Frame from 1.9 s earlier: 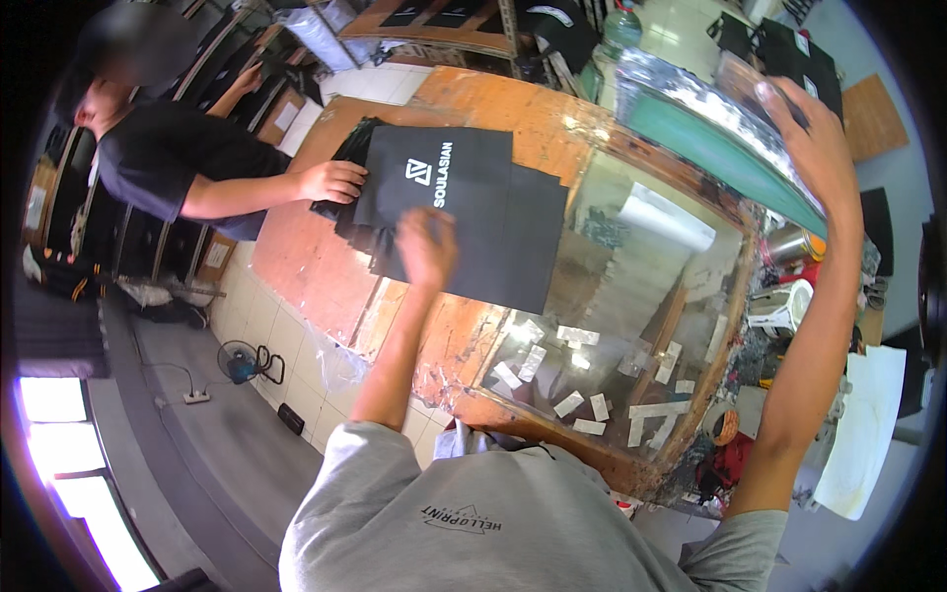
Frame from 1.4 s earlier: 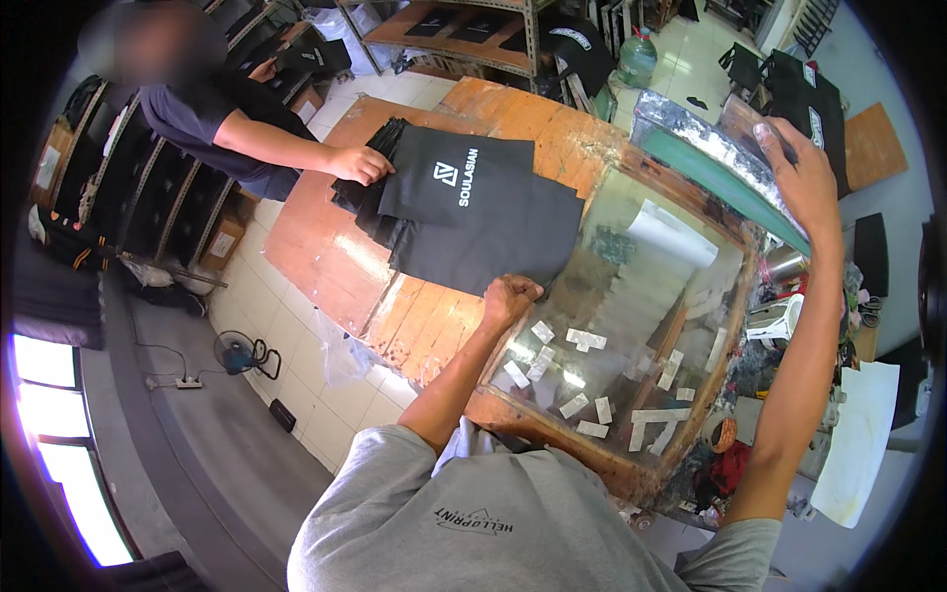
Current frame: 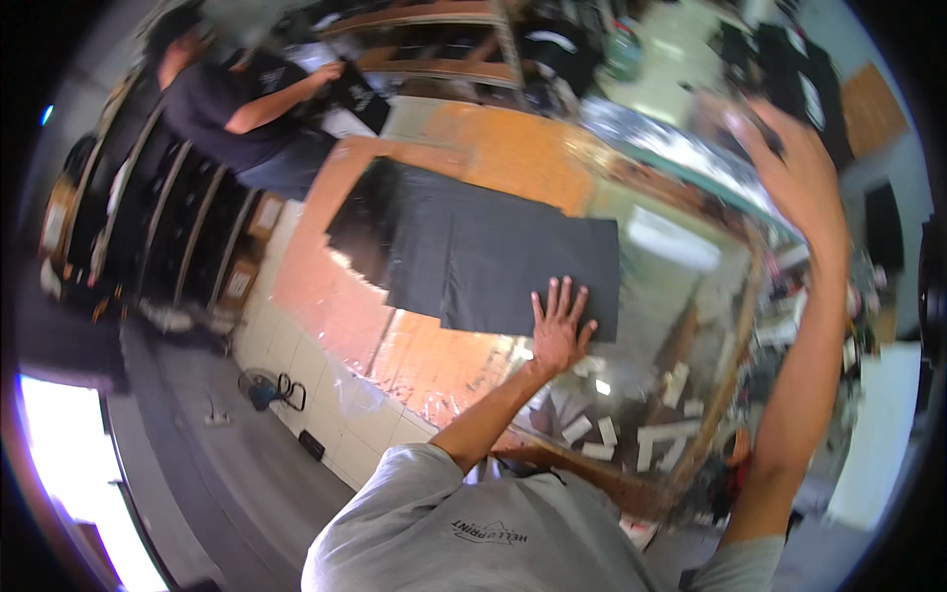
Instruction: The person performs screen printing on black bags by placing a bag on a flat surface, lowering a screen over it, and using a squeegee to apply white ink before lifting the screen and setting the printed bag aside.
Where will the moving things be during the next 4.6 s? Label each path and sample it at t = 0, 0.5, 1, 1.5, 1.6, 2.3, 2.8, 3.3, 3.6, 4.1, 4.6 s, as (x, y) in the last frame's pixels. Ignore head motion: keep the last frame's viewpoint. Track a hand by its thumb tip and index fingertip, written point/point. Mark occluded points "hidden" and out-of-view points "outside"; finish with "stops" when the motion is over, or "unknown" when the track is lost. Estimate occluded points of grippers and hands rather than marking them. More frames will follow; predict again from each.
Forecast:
green mesh printing screen frame: (688, 166) (697, 161) (741, 188) (735, 192) (731, 191) (732, 185) (714, 178) (669, 186) (664, 286) (652, 286) (650, 289)
wooden squeegee: (728, 126) (727, 108) (782, 151) hidden hidden hidden hidden (694, 134) (642, 341) (633, 341) (671, 228)
black bag: (530, 274) (641, 292) (645, 298) (645, 301) (645, 303) (643, 303) (643, 302) (657, 304) hidden hidden hidden
left hand: (591, 323)/(581, 289) (668, 353)/(673, 317) (647, 367)/(650, 326) (648, 367)/(650, 324) (648, 370)/(650, 325) (649, 372)/(649, 327) (650, 372)/(651, 326) (651, 356)/(643, 303) (577, 356)/(582, 358) (580, 356)/(570, 365) (575, 363)/(570, 369)
right hand: (732, 116)/(747, 103) (752, 147)/(748, 158) (769, 208)/(761, 215) (765, 207)/(756, 216) (764, 206)/(756, 216) (765, 192)/(759, 205) (757, 159)/(754, 174) (716, 146)/(723, 157) (637, 340)/(638, 306) (636, 345)/(628, 307) (670, 237)/(661, 201)

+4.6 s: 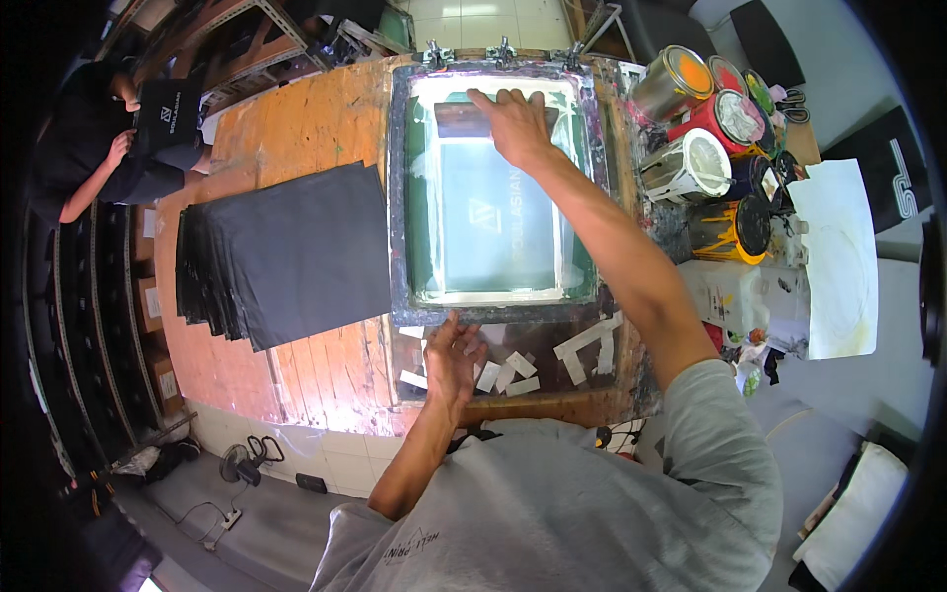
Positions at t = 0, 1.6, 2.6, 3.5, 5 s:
green mesh printing screen frame: (500, 192) (453, 30) (489, 42) (450, 43) (476, 145)
wooden squeegee: (496, 118) hidden hidden outside (465, 77)
black bag: hidden (421, 196) (166, 123) stops
black bag: hidden (280, 254) (346, 258) (505, 215) (505, 230)
left hand: (450, 314)/(455, 314) (332, 225)/(326, 234) (413, 278)/(403, 271) (544, 267)/(524, 225) (540, 283)/(514, 239)
right hand: (499, 128)/(472, 95) outside outside (576, 5)/(578, 5) (490, 89)/(504, 45)

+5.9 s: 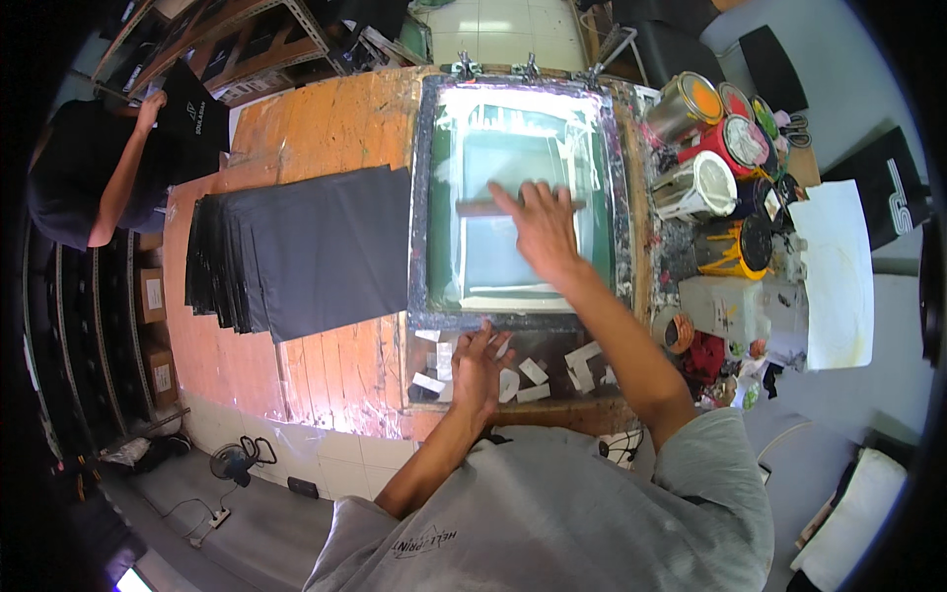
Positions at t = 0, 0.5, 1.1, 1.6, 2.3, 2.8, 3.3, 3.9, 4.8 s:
green mesh printing screen frame: (518, 200) (517, 205) (518, 199) (518, 201) (530, 187) (552, 111) (569, 50) (516, 59) (423, 51)
wooden squeegee: (515, 209) (521, 282) (518, 132) (520, 130) (528, 236) hidden hidden hidden hidden
black bag: hidden hidden hidden hidden hidden (514, 227) (336, 231) (216, 92) (216, 92)
black bag: hidden hidden hidden hidden hidden (330, 246) (345, 251) (367, 259) (516, 226)
left hand: (483, 324)/(485, 327) (475, 314)/(478, 314) (475, 319)/(477, 320) (477, 321)/(474, 324) (453, 303)/(464, 304) (417, 216)/(404, 221) (253, 236)/(241, 238) (433, 276)/(427, 268) (547, 286)/(544, 250)
right hand: (530, 217)/(493, 184) (523, 285)/(503, 250) (521, 140)/(498, 106) (538, 139)/(506, 110) (508, 258)/(527, 194) unknown

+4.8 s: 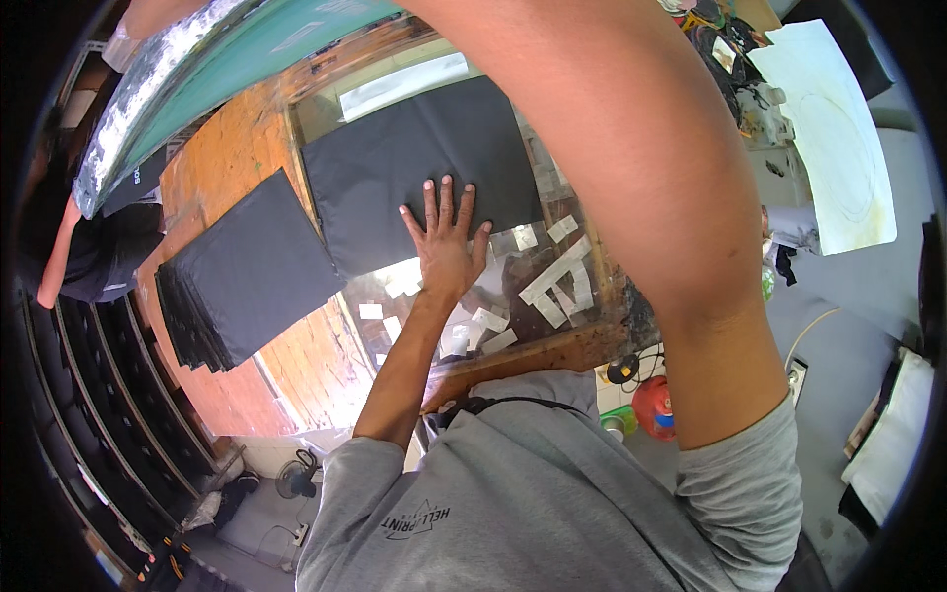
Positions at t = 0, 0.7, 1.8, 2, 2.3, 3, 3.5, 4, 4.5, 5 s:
green mesh printing screen frame: (222, 74) (258, 51) (418, 147) (417, 149) (418, 148) (400, 153) (270, 131) (286, 67) (308, 12) (267, 48)
wooden squeegee: hidden hidden (439, 228) (430, 216) (397, 108) (434, 248) (221, 78) hidden hidden hidden
black bag: (422, 175) (418, 177) hidden hidden hidden hidden (408, 188) (336, 201) (112, 217) (112, 217)
black bag: hidden hidden hidden hidden hidden hidden (186, 305) (186, 305) (214, 331) (273, 290)
left hand: (484, 224)/(467, 187) (489, 225)/(471, 187) (394, 279)/(417, 279) (400, 282)/(418, 281) (402, 285)/(413, 282) (376, 299)/(393, 296) (294, 204)/(300, 209) (252, 242)/(251, 250) (339, 273)/(329, 277) (391, 234)/(367, 214)
right hand: outside outside (443, 231)/(405, 205) (438, 212)/(394, 190) (407, 107)/(365, 91) (428, 254)/(379, 217) (201, 53)/(277, 4) unknown

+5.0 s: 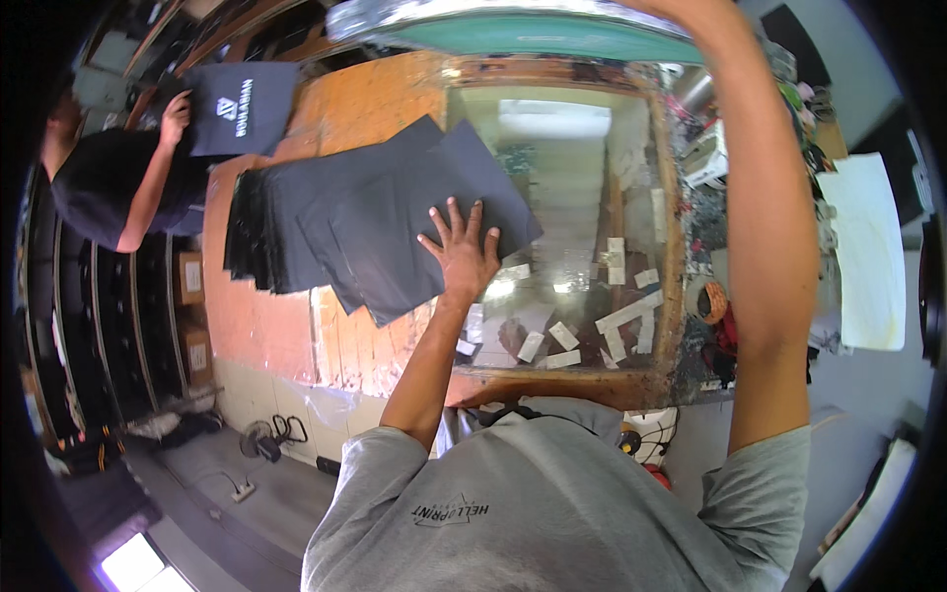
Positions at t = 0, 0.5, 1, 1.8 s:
green mesh printing screen frame: (533, 30) (522, 16) (517, 20) (554, 161)
wooden squeegee: hidden outside outside (564, 183)
black bag: (448, 207) (602, 172) (602, 177) hidden
left hand: (499, 233)/(483, 209) (595, 242)/(591, 202) (579, 261)/(570, 221) (492, 287)/(504, 273)
right hand: outside outside outside (571, 191)/(548, 146)

